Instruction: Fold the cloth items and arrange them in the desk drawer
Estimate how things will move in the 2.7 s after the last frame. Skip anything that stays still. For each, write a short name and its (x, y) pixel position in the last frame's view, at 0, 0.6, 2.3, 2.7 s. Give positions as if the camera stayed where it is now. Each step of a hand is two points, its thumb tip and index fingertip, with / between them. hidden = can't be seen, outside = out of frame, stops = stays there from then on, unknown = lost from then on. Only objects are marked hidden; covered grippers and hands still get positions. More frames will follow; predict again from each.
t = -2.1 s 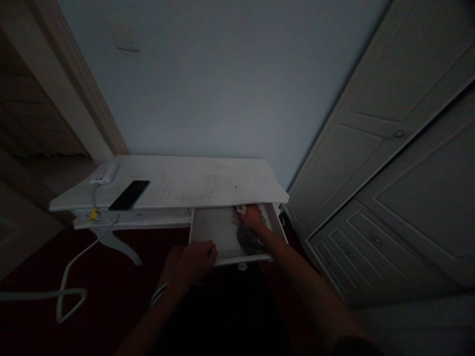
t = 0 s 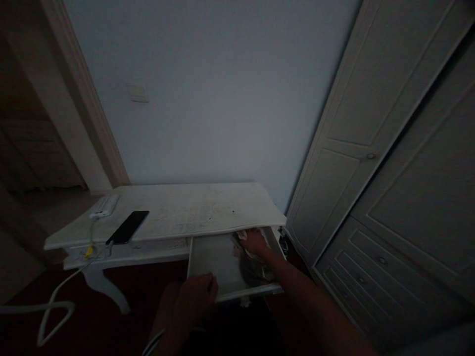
beige patterned cloth: (252, 263) (216, 273) (226, 273) (215, 293)
left hand: (212, 280)/(212, 288) (210, 280)/(212, 285) (223, 304)/(230, 266) (194, 309)/(209, 281)
right hand: (240, 241)/(243, 231) (206, 279)/(204, 270) (216, 287)/(216, 265) (258, 298)/(263, 288)

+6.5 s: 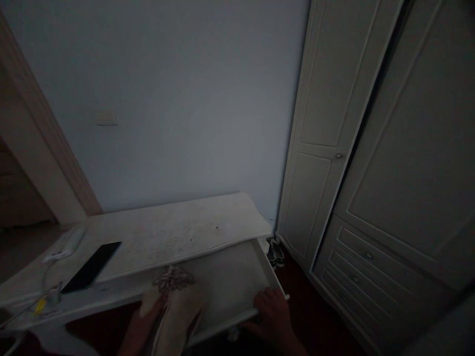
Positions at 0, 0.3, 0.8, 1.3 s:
beige patterned cloth: (174, 305) (203, 275) (229, 298) (249, 283)
left hand: (163, 292)/(163, 300) (201, 263)/(191, 245) (213, 325)/(227, 280) (244, 298)/(253, 275)

